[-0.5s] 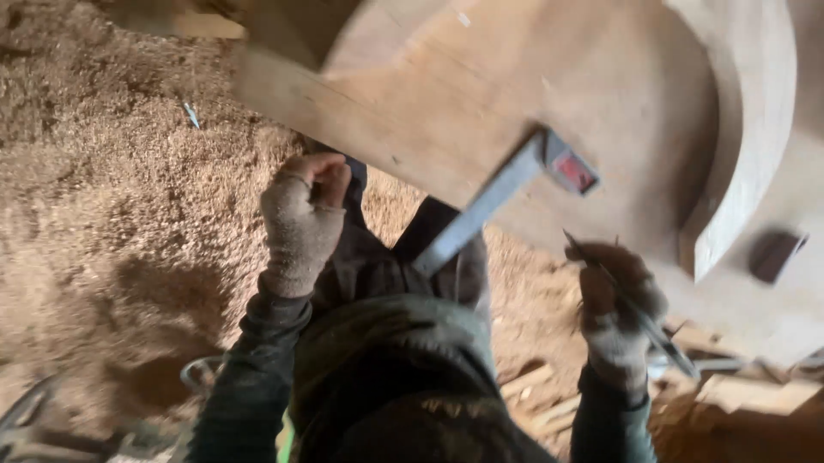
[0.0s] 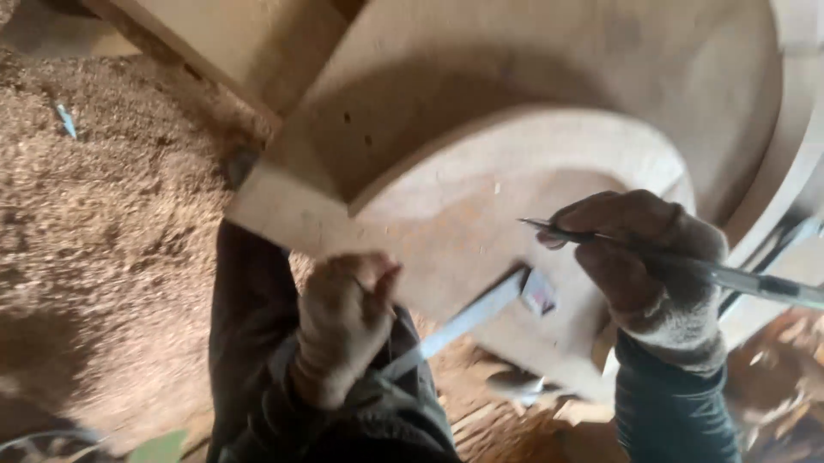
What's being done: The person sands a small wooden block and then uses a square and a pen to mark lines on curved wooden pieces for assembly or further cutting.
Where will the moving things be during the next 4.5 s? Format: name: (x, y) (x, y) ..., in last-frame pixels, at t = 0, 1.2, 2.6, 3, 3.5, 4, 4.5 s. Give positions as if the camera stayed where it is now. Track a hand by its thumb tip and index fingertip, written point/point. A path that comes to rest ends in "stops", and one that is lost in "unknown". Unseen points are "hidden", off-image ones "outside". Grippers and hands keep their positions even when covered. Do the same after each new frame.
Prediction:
clear ballpoint pen: (689, 264) outside (434, 6) (432, 4) (435, 5) (438, 4) (579, 15)
left hand: (401, 270)/(390, 262) (475, 174)/(431, 116) (459, 153)/(429, 116) (452, 152)/(425, 114) (450, 153)/(430, 117) (448, 155)/(430, 118) (499, 182)/(459, 127)
right hand: (590, 249)/(648, 208) (389, 40)/(394, 57) (384, 58)/(382, 68) (381, 56)/(381, 66) (384, 60)/(382, 69) (386, 60)/(388, 72) (599, 11)/(590, 3)

